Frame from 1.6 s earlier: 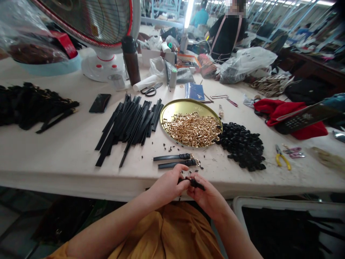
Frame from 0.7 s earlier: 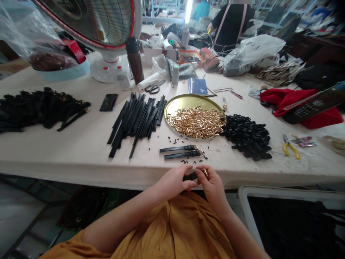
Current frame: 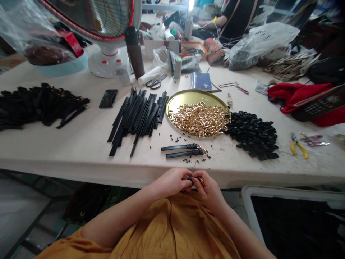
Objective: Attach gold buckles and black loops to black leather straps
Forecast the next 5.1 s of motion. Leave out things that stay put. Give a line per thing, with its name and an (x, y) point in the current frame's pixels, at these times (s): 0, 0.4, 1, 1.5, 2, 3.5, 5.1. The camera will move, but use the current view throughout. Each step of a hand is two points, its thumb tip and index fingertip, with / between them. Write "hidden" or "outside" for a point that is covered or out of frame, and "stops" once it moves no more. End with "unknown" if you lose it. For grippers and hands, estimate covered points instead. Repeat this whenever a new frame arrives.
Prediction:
black leather strap with gold buckle: (191, 181) (192, 166) (177, 151) stops
black leather strap: hidden hidden (145, 113) (170, 133) (180, 185) (188, 179) (179, 169)
left hand: (192, 185)/(197, 183) (192, 169)/(195, 154) (152, 120)/(151, 119) (166, 125)/(165, 127) (195, 176)/(200, 171) (204, 163)/(208, 161) (190, 160)/(191, 159)
right hand: (193, 179)/(192, 178) (199, 161)/(194, 160) (189, 148)/(191, 141) (204, 156)/(194, 152) (209, 161)/(205, 158) (220, 142)/(219, 144) unknown

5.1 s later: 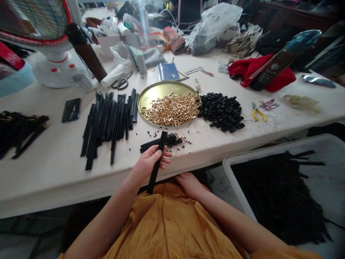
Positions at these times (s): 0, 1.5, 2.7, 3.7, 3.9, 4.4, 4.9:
black leather strap: (157, 163) (164, 168) (162, 165) (173, 160) (171, 156) (168, 157) (167, 164)
small black loop: hidden (220, 119) (178, 148) (184, 150) (181, 148) (195, 125) (195, 125)
left hand: (165, 151)/(167, 150) (172, 152)/(177, 150) (169, 159)/(171, 164) (179, 156)/(179, 163) (179, 152)/(180, 158) (175, 151)/(176, 159) (175, 158)/(175, 166)

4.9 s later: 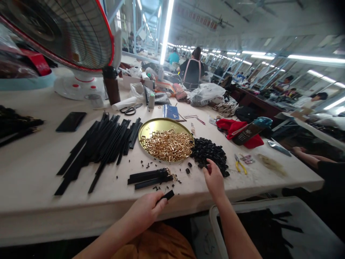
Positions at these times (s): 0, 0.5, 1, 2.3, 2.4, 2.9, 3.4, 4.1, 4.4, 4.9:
black leather strap: (157, 204) (151, 199) (148, 200) (150, 188) (140, 189) (141, 187) (142, 182) (144, 190) (146, 189) (152, 194)
small black loop: (206, 165) (174, 185) (169, 184) hidden hidden hidden hidden hidden hidden hidden
gold buckle: hidden hidden hidden hidden hidden hidden (174, 160) (163, 184) (162, 184) (160, 187)
left hand: (167, 199)/(165, 209) (166, 188)/(168, 197) (164, 190)/(164, 194) (160, 188)/(163, 184) (153, 180)/(154, 187) (153, 177)/(151, 187) (155, 172)/(155, 173) (158, 183)/(159, 183) (161, 184)/(160, 188) (161, 193)/(161, 195)
right hand: (203, 168)/(203, 162) (178, 181)/(177, 184) (173, 183)/(171, 180) (163, 182)/(159, 182) (173, 172)/(170, 170) (174, 151)/(174, 153) (174, 157)/(174, 160) (159, 188)/(159, 177) (164, 183)/(164, 179) (162, 189)/(163, 188)

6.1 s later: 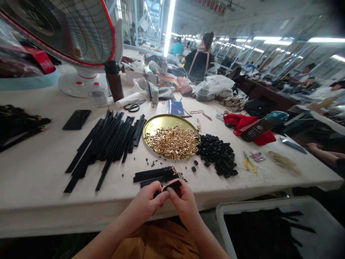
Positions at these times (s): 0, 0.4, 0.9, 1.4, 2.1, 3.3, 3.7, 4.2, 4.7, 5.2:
black leather strap: (159, 192) (161, 183) (162, 184) (165, 188) (159, 189) (160, 194) (159, 194) (163, 196) (164, 206) (166, 207)
small black loop: (196, 163) (196, 163) (192, 166) (188, 171) (178, 178) (172, 190) (171, 193) (171, 192) (171, 202) (173, 202)
gold buckle: (164, 189) (166, 182) (168, 184) hidden hidden (165, 186) (171, 186) (180, 187) (182, 197) (184, 200)
left hand: (169, 192)/(161, 200) (169, 184)/(164, 193) (171, 184)/(171, 186) (174, 185)/(172, 187) (168, 184)/(168, 186) (166, 192)/(166, 186) (168, 193)/(166, 190) (171, 201)/(169, 192) (168, 211)/(169, 212) (167, 211)/(164, 220)
right hand: (168, 189)/(168, 189) (171, 183)/(170, 183) (195, 160)/(194, 161) (191, 171)/(188, 164) (180, 176)/(177, 175) (183, 187)/(175, 188) (172, 194)/(170, 194) (174, 190)/(176, 184) (174, 201)/(176, 197) (176, 204)/(177, 201)

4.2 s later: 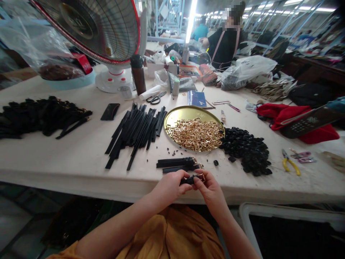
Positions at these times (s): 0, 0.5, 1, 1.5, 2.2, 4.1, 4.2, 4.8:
black leather strap: (184, 181) (186, 189) (187, 190) (190, 187) (188, 184) (168, 153) stops
black leather strap: hidden hidden hidden hidden hidden (186, 189) (181, 190) (185, 176)
small black loop: (192, 179) (191, 187) (193, 188) (194, 186) (193, 183) hidden hidden hidden
gold buckle: (200, 176) (202, 185) (204, 188) (205, 185) (202, 183) (190, 156) stops
left hand: (191, 187)/(190, 179) (189, 195)/(189, 196) (188, 194)/(185, 202) (186, 188)/(184, 197) (188, 188)/(188, 193) (211, 193)/(209, 181) (208, 189)/(209, 182) (205, 172)/(204, 178)
right hand: (195, 177)/(196, 172) (195, 187)/(196, 184) (197, 189)/(198, 187) (197, 186)/(199, 182) (196, 182)/(196, 180) (183, 183)/(178, 183) unknown

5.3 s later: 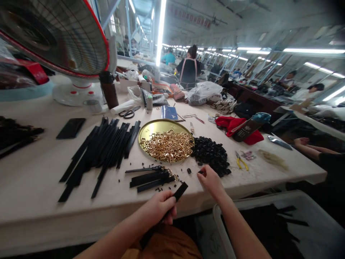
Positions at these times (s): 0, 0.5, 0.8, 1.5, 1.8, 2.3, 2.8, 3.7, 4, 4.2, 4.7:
black leather strap: (164, 214) (166, 224) (167, 198) (167, 200) (169, 197) (152, 189) (156, 182) (153, 196) (152, 197) (155, 197) (156, 201)
small black loop: (200, 172) (189, 185) (183, 184) (179, 195) (177, 192) hidden hidden hidden hidden hidden hidden
gold buckle: hidden hidden hidden hidden hidden (171, 161) (172, 172) (168, 191) (174, 183) (172, 185) (170, 190)
left hand: (180, 202)/(178, 206) (179, 202)/(184, 199) (174, 195)/(177, 200) (174, 198)/(172, 206) (176, 194)/(177, 188) (163, 178)/(162, 188) (167, 177)/(167, 178) (167, 189)/(166, 192) (165, 190)/(166, 195) (166, 194)/(167, 200) (168, 197)/(170, 203)
right hand: (200, 173)/(201, 172) (191, 184)/(193, 184) (186, 181)/(184, 180) (181, 195)/(183, 193) (180, 191)/(178, 192) (172, 160)/(175, 161) (172, 168)/(173, 173) (169, 197)/(169, 190) (175, 185)/(175, 180) (173, 186)/(172, 183) (173, 190)/(170, 185)

